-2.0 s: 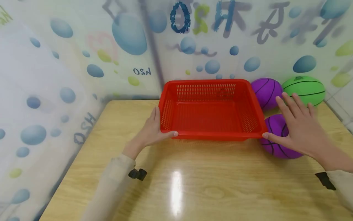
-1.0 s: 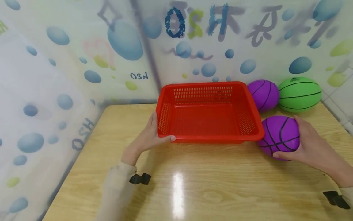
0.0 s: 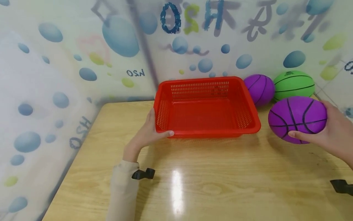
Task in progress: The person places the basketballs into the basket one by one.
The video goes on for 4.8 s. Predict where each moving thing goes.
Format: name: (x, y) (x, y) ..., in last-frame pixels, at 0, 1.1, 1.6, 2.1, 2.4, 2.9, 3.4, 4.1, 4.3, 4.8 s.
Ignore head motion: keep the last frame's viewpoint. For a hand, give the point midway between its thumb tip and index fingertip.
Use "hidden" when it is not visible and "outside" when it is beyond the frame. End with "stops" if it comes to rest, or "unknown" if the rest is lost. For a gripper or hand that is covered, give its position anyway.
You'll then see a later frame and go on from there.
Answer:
purple basketball: (298, 120) (279, 98) (257, 97) (242, 99) (237, 102) (230, 106) (226, 109) (223, 112) stops
right hand: (301, 117) (281, 95) (261, 94) (246, 96) (241, 98) (232, 101) (226, 105) (223, 108) (224, 106) (250, 93)

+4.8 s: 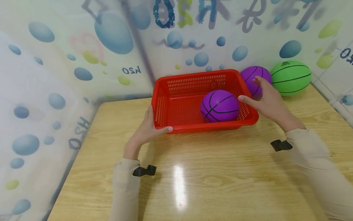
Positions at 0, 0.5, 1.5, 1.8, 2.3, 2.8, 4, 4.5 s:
right hand: (246, 86) (293, 76) (302, 77) (303, 78) (300, 77) (301, 76) (296, 75) (304, 70)

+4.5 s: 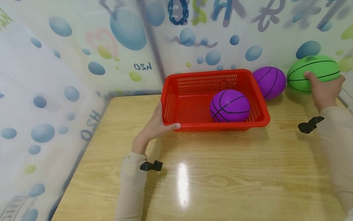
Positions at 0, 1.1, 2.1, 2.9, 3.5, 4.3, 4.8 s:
green basketball: (313, 74) (306, 54) (229, 71) (190, 93) (184, 104) (188, 108) (186, 108)
right hand: (323, 72) (314, 52) (234, 65) (189, 87) (181, 99) (186, 102) (186, 100)

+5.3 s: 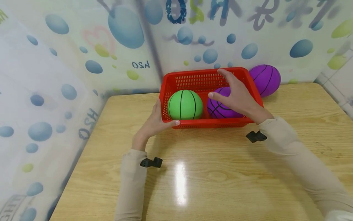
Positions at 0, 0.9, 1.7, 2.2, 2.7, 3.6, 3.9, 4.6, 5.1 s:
purple basketball: (264, 80) (264, 80) (264, 80) (264, 80) (265, 81) (265, 81) (265, 81) (267, 80) (273, 74)
right hand: (211, 81) (272, 70) (277, 73) (273, 73) (271, 71) (268, 72) (268, 73) (270, 73) (279, 65)

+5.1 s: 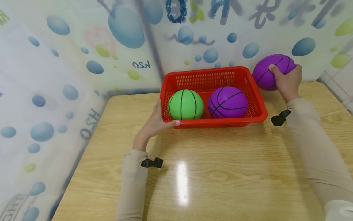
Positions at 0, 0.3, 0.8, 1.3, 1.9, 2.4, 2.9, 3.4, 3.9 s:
purple basketball: (274, 72) (276, 62) (263, 55) (243, 48) (213, 58) (202, 68) (203, 72) (204, 79) (204, 79)
right hand: (281, 63) (282, 52) (269, 44) (247, 38) (210, 47) (195, 59) (195, 64) (196, 71) (198, 69)

